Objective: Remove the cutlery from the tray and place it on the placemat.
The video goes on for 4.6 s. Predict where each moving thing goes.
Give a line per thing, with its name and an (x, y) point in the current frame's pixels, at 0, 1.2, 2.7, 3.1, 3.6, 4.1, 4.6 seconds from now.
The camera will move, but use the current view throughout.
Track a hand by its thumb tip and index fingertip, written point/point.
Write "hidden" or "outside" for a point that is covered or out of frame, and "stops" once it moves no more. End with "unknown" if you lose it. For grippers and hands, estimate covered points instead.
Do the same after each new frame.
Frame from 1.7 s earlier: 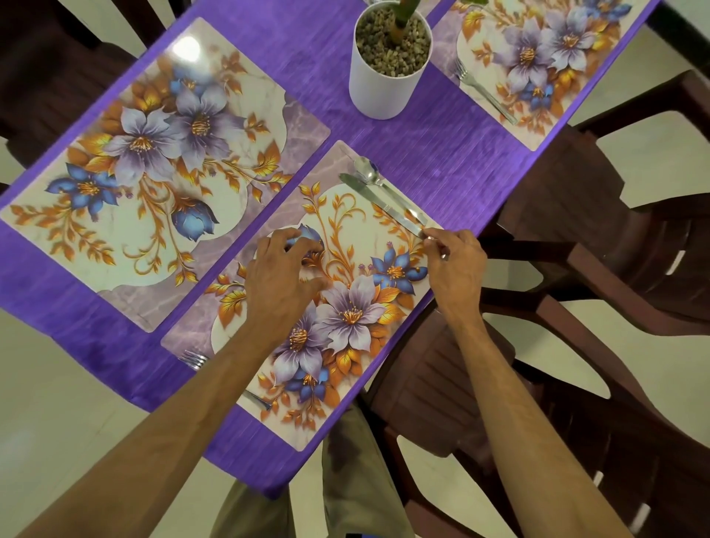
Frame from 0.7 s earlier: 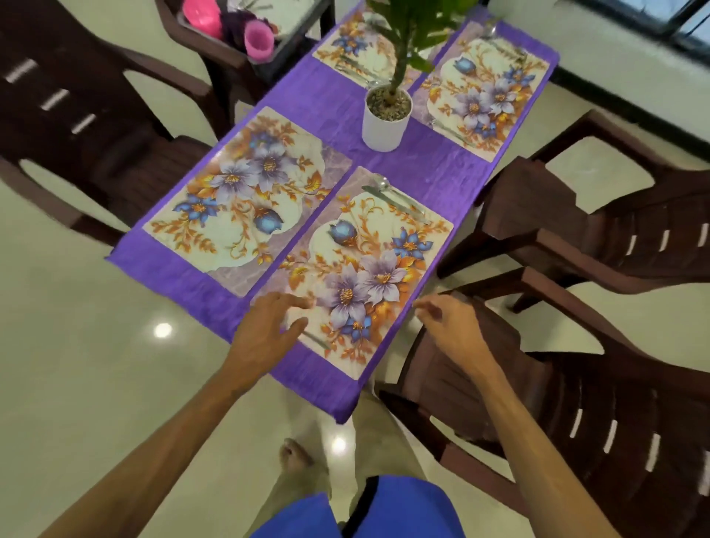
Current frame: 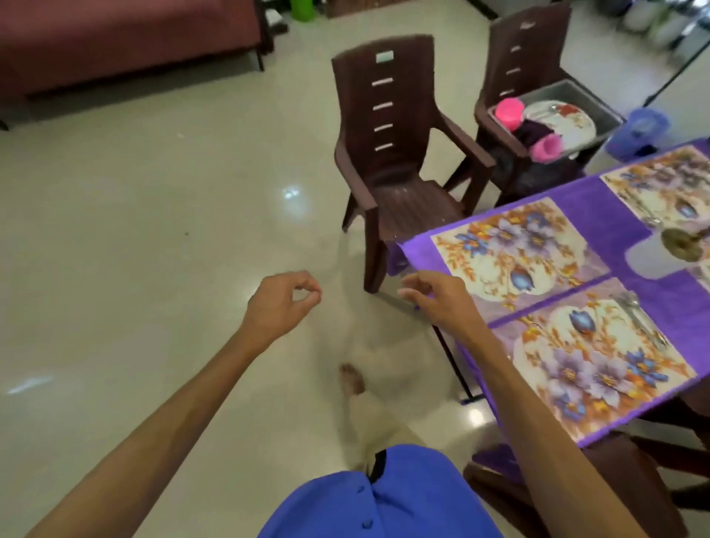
steel fork: hidden (542, 119) (542, 119) (542, 119) (546, 121) (562, 67) outside
steel table knife: hidden (546, 114) (546, 114) (546, 114) (545, 115) (558, 99) outside
steel spoon: hidden (545, 110) (545, 110) (545, 110) (544, 114) (559, 98) outside
left hand: (317, 295)/(319, 296) outside outside (570, 64)/(571, 71) (549, 109)/(547, 111) (556, 96)/(558, 89) outside
right hand: (397, 296)/(403, 287) outside (547, 5)/(548, 10) (551, 90)/(550, 98) (541, 118)/(540, 121) (564, 67)/(560, 73) outside

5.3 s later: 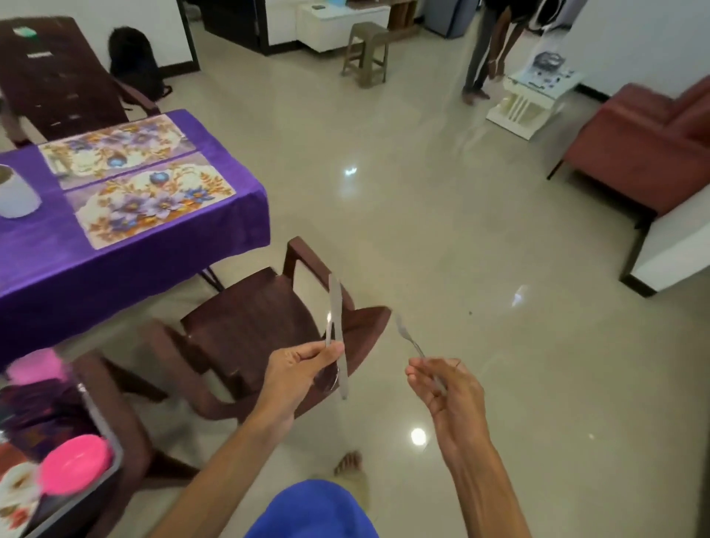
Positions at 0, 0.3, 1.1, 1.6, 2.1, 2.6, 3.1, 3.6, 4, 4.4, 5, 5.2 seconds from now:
steel fork: (422, 355) (458, 259) (400, 130) (316, 81) (244, 62) (175, 75) (136, 85) (135, 100) (117, 108) (114, 121) (98, 136) (83, 171)
steel table knife: (338, 336) (405, 257) (375, 156) (306, 107) (240, 85) (175, 106) (143, 120) (147, 129) (133, 139) (135, 153) (151, 187) (154, 185)
steel spoon: (330, 347) (404, 256) (382, 148) (314, 98) (240, 97) (195, 132) (163, 151) (182, 158) (167, 164) (151, 141) (156, 179) (157, 175)
left hand: (344, 347)/(344, 345) (415, 254)/(415, 262) (387, 147)/(391, 154) (314, 90)/(320, 109) (238, 94)/(236, 101) (194, 129)/(193, 134) (160, 152)/(163, 155) (178, 160)/(183, 161) (168, 168)/(172, 167) (142, 147)/(145, 152) (148, 180)/(147, 188) (147, 175)/(149, 186)
right hand: (426, 364)/(428, 361) (460, 268)/(455, 267) (398, 135)/(398, 137) (311, 90)/(315, 93) (239, 72)/(243, 73) (174, 86)/(173, 89) (133, 95)/(140, 98) (135, 105)/(143, 108) (119, 111)/(124, 117) (119, 122)/(134, 129) (89, 137)/(90, 145) (85, 176)/(86, 174)

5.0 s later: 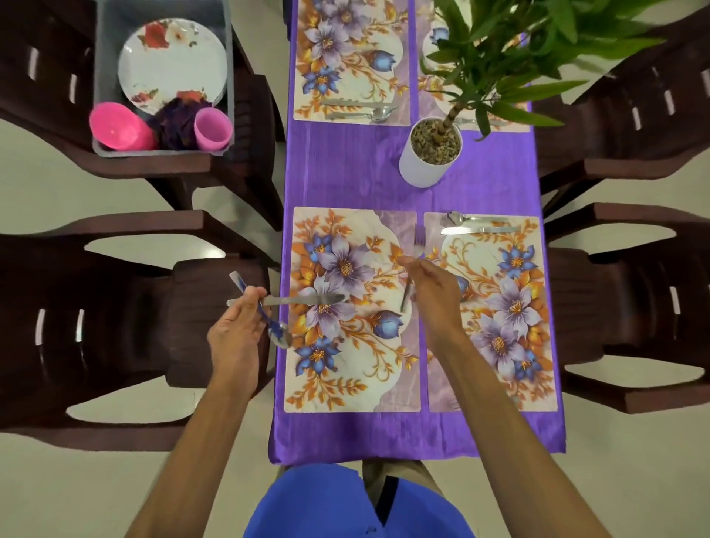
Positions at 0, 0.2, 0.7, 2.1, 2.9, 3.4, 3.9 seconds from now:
steel fork: (410, 276) (386, 237) (373, 214) (365, 215) stops
steel table knife: (288, 301) (271, 304) (279, 301) (292, 295) (347, 322) (360, 374) (362, 391)
steel spoon: (261, 310) (247, 312) (259, 306) (267, 299) (315, 339) (315, 391) (265, 413)
left hand: (254, 296)/(261, 292) (240, 297)/(248, 293) (248, 295)/(258, 292) (259, 286)/(268, 286) (307, 317)/(317, 319) (316, 366)/(320, 365) (259, 390)/(267, 395)
right hand: (411, 262)/(398, 259) (382, 237)/(380, 239) (372, 222)/(370, 227) (365, 216)/(369, 207) (373, 344)/(364, 343) (412, 379)/(405, 377) (408, 395)/(406, 392)

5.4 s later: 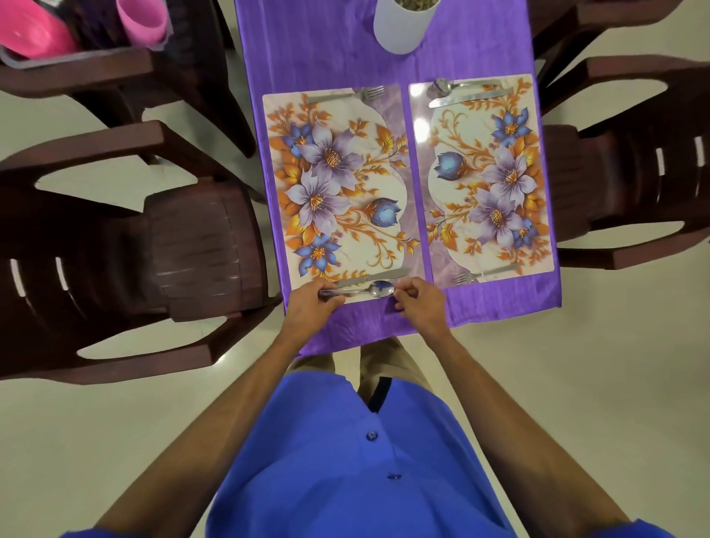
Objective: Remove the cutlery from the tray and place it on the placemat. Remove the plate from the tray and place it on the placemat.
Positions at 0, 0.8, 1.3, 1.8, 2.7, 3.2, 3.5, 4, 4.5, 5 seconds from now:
left hand: (341, 296)/(333, 287) (329, 302)/(323, 293) (325, 287)/(322, 275) (320, 276)/(317, 273) (318, 284)/(311, 280) (296, 296)/(288, 295) (258, 318)/(254, 320) (160, 400)/(161, 409) outside outside
right hand: (400, 290)/(399, 288) (403, 281)/(403, 278) (407, 276)/(404, 268) (406, 271)/(407, 261) (406, 273)/(402, 267) (433, 265)/(433, 258) (430, 282)/(427, 278) (288, 362)/(297, 357) outside outside

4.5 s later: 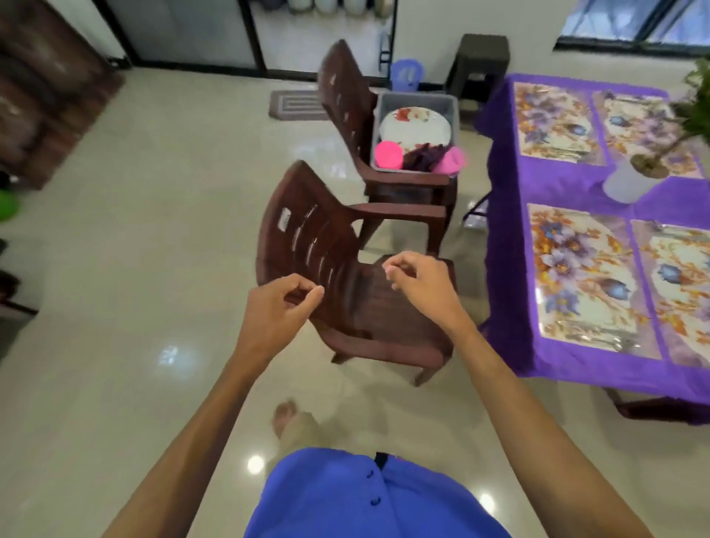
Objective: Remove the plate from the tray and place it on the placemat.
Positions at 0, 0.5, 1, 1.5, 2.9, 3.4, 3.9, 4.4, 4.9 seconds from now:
white plate with rose print: (415, 131) (415, 131) (415, 131) (415, 131) (415, 131) (415, 141) (408, 77) (413, 10) outside
left hand: (320, 290)/(319, 298) (81, 200)/(83, 212) (111, 85)/(113, 95) (231, 10)/(229, 17) (419, 51)/(415, 53) (439, 62)/(434, 65) (430, 50)/(423, 66) outside/(430, 5) outside
right hand: (390, 271)/(386, 273) (126, 201)/(148, 205) (166, 106)/(165, 108) (265, 46)/(265, 48) (406, 111)/(403, 119) (400, 141)/(398, 144) (398, 69)/(403, 78) outside outside

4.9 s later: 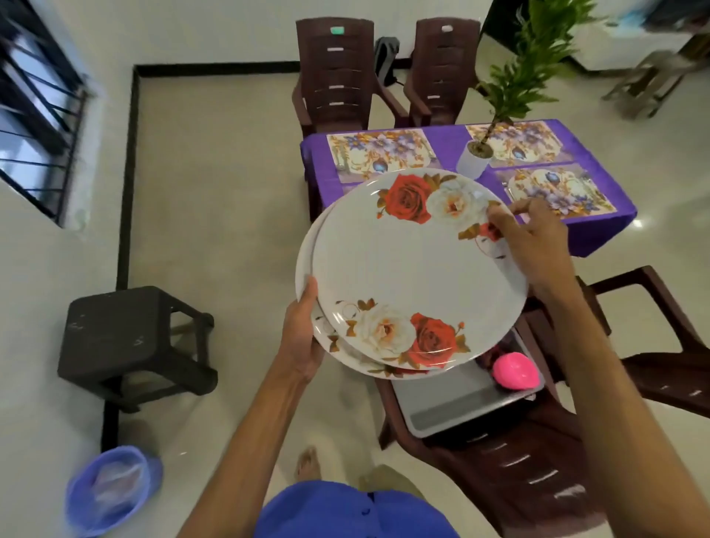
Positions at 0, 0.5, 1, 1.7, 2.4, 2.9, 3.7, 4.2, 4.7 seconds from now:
white plate with rose print: (419, 270) (362, 220) (424, 233) (409, 231) (407, 225) (407, 211) stops
white plate with rose print: (399, 282) (338, 194) (316, 100) (329, 63) (349, 78) (358, 84) (389, 122) (377, 148) (380, 151)
stack of white rose-print plates: hidden hidden hidden hidden hidden hidden (357, 74) (345, 49) (347, 58)
left hand: (313, 282)/(333, 281) (288, 182)/(303, 191) (279, 83)/(294, 93) (298, 37)/(308, 52) (321, 49)/(329, 63) (330, 53)/(339, 70) (342, 48)/(344, 65) (332, 23)/(335, 37) (335, 25)/(335, 47)
right hand: (496, 203)/(501, 213) (410, 234)/(406, 236) (424, 253)/(424, 255) (410, 240)/(411, 249) (407, 232)/(407, 235) (414, 174)/(413, 193) (410, 126)/(407, 135) (389, 159)/(383, 165) (387, 168)/(381, 170)

